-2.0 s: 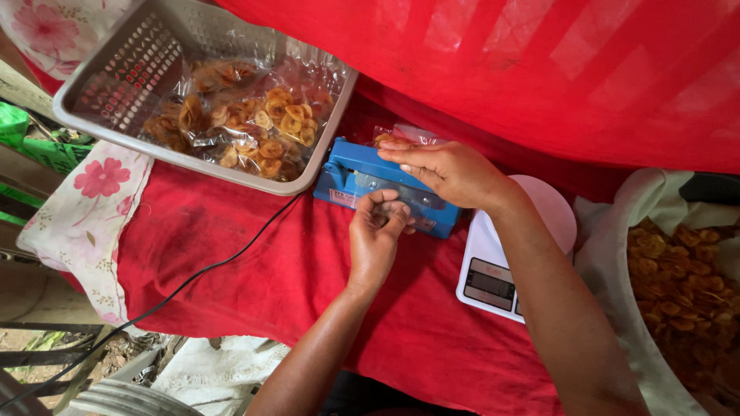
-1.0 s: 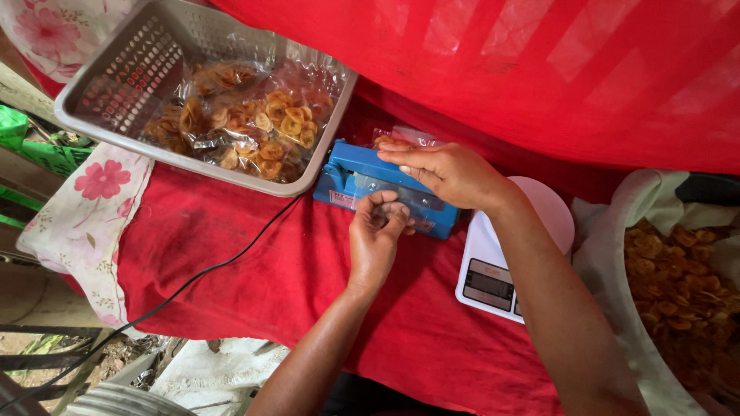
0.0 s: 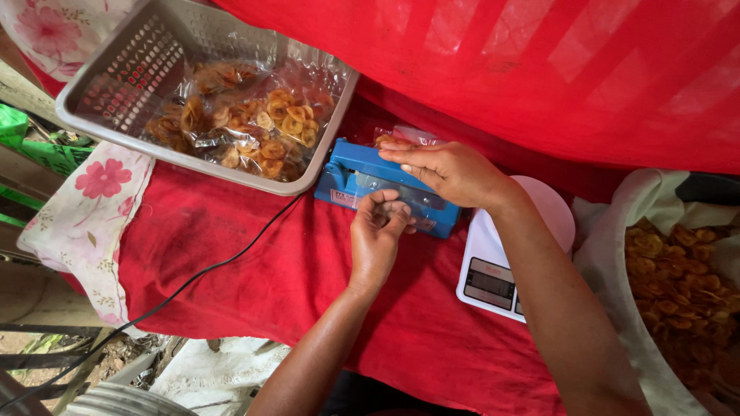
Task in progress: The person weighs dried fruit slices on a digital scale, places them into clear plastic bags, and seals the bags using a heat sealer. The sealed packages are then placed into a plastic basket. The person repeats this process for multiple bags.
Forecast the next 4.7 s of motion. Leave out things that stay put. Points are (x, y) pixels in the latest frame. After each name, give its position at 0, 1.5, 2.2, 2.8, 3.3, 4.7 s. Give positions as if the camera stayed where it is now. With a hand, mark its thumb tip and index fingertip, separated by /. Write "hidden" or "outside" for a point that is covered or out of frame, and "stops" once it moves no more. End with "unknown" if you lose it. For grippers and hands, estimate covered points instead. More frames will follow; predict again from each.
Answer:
clear plastic bag of dried fruit slices: (402, 192) (414, 173) (548, 163) (589, 170) (550, 182) (461, 190)
blue heat sealer with lever arm: (394, 165) (399, 147) stops
left hand: (403, 209)/(396, 195) (412, 213)/(411, 201) (545, 183)/(562, 159) (545, 193)/(521, 141) (532, 187)/(530, 186) (430, 217)/(409, 190)
right hand: (407, 172)/(384, 154) (446, 133)/(437, 116) (550, 194)/(540, 149) (563, 195)/(577, 173) (550, 194)/(548, 186) (481, 154)/(478, 140)

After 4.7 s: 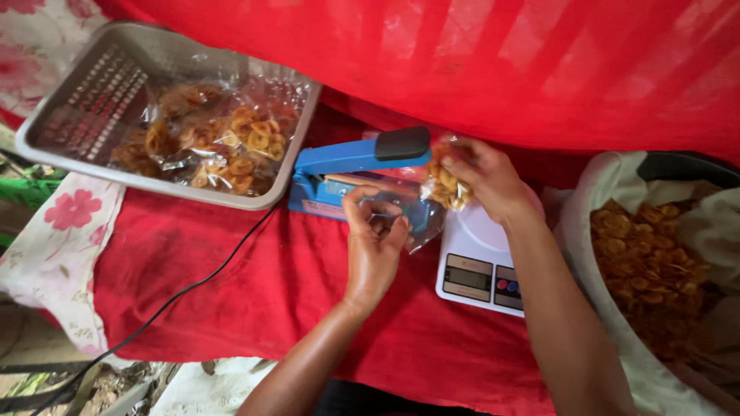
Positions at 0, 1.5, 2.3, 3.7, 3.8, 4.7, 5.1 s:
clear plastic bag of dried fruit slices: (430, 194) (377, 203) stops
blue heat sealer with lever arm: (362, 154) (362, 154) (355, 174) stops
left hand: (402, 222)/(379, 198) (385, 222)/(377, 214) (381, 217)/(372, 207) stops
right hand: (447, 159)/(444, 146) (399, 118)/(399, 113) (367, 174)/(354, 157) (380, 182)/(369, 170) stops

